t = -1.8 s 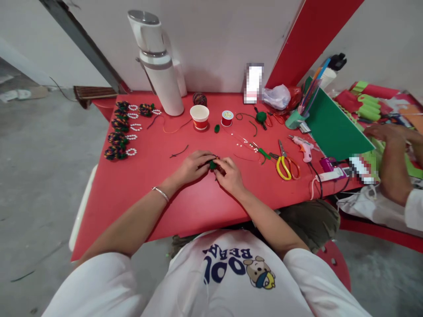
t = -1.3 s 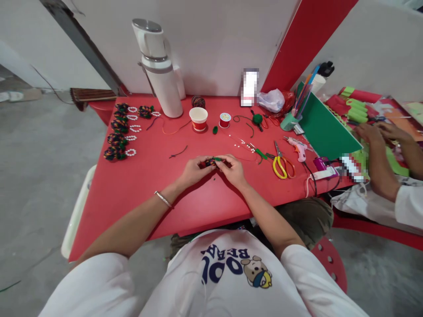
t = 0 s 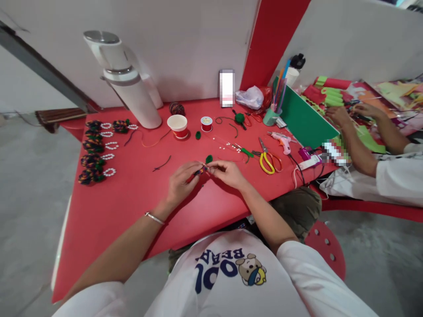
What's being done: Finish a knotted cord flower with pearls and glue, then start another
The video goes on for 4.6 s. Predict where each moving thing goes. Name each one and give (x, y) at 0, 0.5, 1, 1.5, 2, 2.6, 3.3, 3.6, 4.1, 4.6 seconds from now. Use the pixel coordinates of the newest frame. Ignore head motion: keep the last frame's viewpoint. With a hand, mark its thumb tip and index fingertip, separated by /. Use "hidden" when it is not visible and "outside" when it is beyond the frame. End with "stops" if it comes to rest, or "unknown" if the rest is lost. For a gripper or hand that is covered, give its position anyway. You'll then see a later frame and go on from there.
pink hot glue gun: (282, 140) (282, 140) (289, 130) (260, 144) (236, 149) (232, 155) stops
left hand: (199, 173)/(203, 168) (200, 172)/(204, 167) (193, 172)/(193, 169) (191, 172)/(190, 170) (195, 176)/(194, 174) (197, 177)/(198, 174) stops
right hand: (208, 171)/(204, 167) (280, 145)/(284, 142) (287, 141)/(288, 138) (250, 157)/(262, 155) (234, 158)/(241, 155) (239, 161)/(240, 151) (240, 162)/(238, 153) stops

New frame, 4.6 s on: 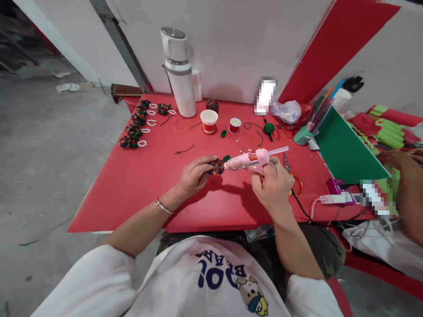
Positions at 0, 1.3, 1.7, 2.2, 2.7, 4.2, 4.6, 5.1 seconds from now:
multicolored knotted cord flower with pearl loop: (217, 167) (218, 170) (218, 169) (219, 170) (217, 168) (214, 165) (210, 160) (211, 163)
pink hot glue gun: (250, 160) (249, 161) (250, 161) (250, 161) (250, 163) (292, 172) stops
left hand: (209, 171)/(213, 169) (211, 173)/(214, 171) (211, 172)/(215, 171) (211, 173)/(216, 172) (211, 171)/(214, 169) (213, 169)/(209, 165) (207, 164)/(204, 160) (210, 166)/(208, 163)
right hand: (260, 170)/(258, 160) (261, 169)/(259, 161) (260, 170)/(259, 160) (261, 170)/(259, 160) (262, 170)/(259, 162) (290, 176)/(297, 181) (243, 160)/(240, 157) (233, 156)/(231, 158)

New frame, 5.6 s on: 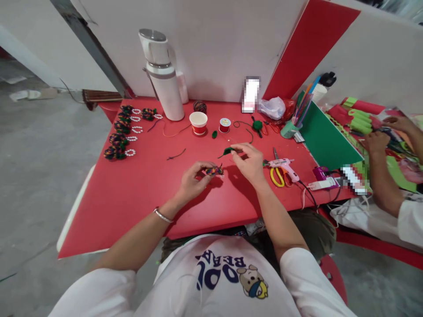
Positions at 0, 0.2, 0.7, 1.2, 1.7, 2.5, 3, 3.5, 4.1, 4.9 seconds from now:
green knotted cord leaf: (227, 151) (225, 154) (229, 157) (229, 157) (220, 164) (217, 167) (215, 168) (212, 164) (212, 165) (202, 159)
left hand: (215, 173)/(213, 168) (217, 174)/(214, 169) (215, 174)/(208, 169) (217, 176)/(212, 169) (215, 175)/(214, 162) (213, 173)/(217, 164) (215, 173)/(217, 165) (213, 170)/(212, 163) (216, 173)/(213, 168) (209, 166)/(206, 164)
right hand: (233, 151)/(230, 148) (231, 152)/(226, 150) (231, 157)/(226, 153) (231, 157)/(226, 153) (224, 163)/(218, 161) (223, 168)/(220, 168) (220, 169)/(219, 169) (214, 172)/(212, 157) (217, 170)/(211, 157) (211, 168)/(209, 154)

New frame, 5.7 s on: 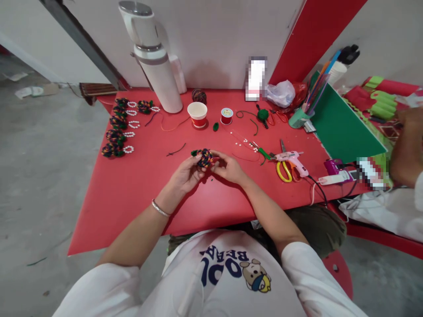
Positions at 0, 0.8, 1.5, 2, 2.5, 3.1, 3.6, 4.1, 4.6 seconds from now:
multicolored knotted cord flower with pearl loop: (206, 159) (203, 160) (202, 158) (206, 159) (207, 159) (213, 167) stops
green knotted cord leaf: (195, 153) (193, 153) (190, 152) (194, 154) (196, 156) (201, 162) (202, 161) (205, 163) (204, 166)
green knotted cord leaf: (215, 127) (215, 127) (220, 158) (221, 160) hidden hidden (225, 160) stops
left hand: (203, 155)/(204, 157) (201, 156)/(202, 155) (200, 154)/(202, 153) (203, 157)/(204, 154) (206, 159)/(205, 157) (211, 166)/(210, 160) (213, 166)/(212, 161) (214, 169)/(212, 166) (215, 170)/(211, 165)
right hand: (211, 167)/(206, 152) (220, 134)/(217, 130) (225, 162)/(218, 161) (220, 162)/(219, 158) (208, 162)/(210, 153) (213, 160)/(209, 157) (217, 144)/(215, 144) (219, 146)/(214, 141) (222, 148)/(219, 144)

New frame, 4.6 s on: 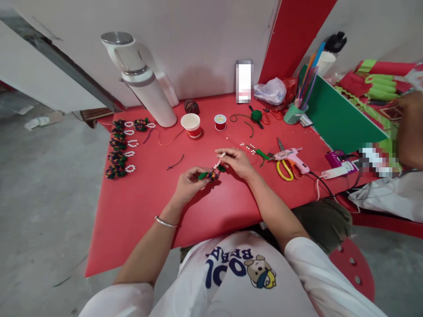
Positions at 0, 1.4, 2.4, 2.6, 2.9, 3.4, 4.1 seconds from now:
multicolored knotted cord flower with pearl loop: (213, 175) (208, 175) (210, 176) (208, 171) stops
left hand: (213, 179)/(210, 174) (207, 180)/(203, 176) (206, 180)/(204, 175) (204, 179)/(202, 175) (203, 177)/(202, 173) (200, 177)/(204, 169) (201, 173)/(202, 173)
right hand: (217, 156)/(215, 152) (206, 183)/(203, 170) (204, 185)/(205, 172) (205, 183)/(202, 176) (213, 177)/(202, 176) (215, 176)/(205, 174) (213, 179)/(203, 178)

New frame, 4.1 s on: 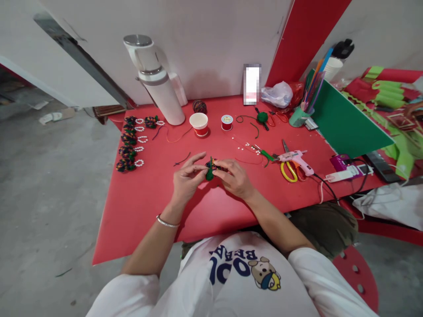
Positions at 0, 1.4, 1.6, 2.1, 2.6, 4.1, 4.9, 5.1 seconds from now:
multicolored knotted cord flower with pearl loop: (215, 167) (215, 168) (215, 168) (216, 166) (214, 164) (210, 156) stops
green knotted cord leaf: (210, 174) (211, 175) (210, 176) (212, 172) (206, 166) (205, 158) (205, 163) (204, 163)
left hand: (208, 170)/(209, 169) (209, 169)/(207, 173) (206, 166)/(207, 175) (210, 173)/(211, 164) (207, 166)/(210, 157) (207, 164)/(215, 157) (202, 162)/(207, 152) (201, 164)/(206, 151)
right hand: (219, 176)/(210, 174) (220, 175)/(211, 174) (219, 176)/(211, 175) (220, 172)/(213, 169) (213, 166)/(208, 162) (215, 163)/(215, 153) (216, 166)/(214, 160) (214, 168)/(211, 164)

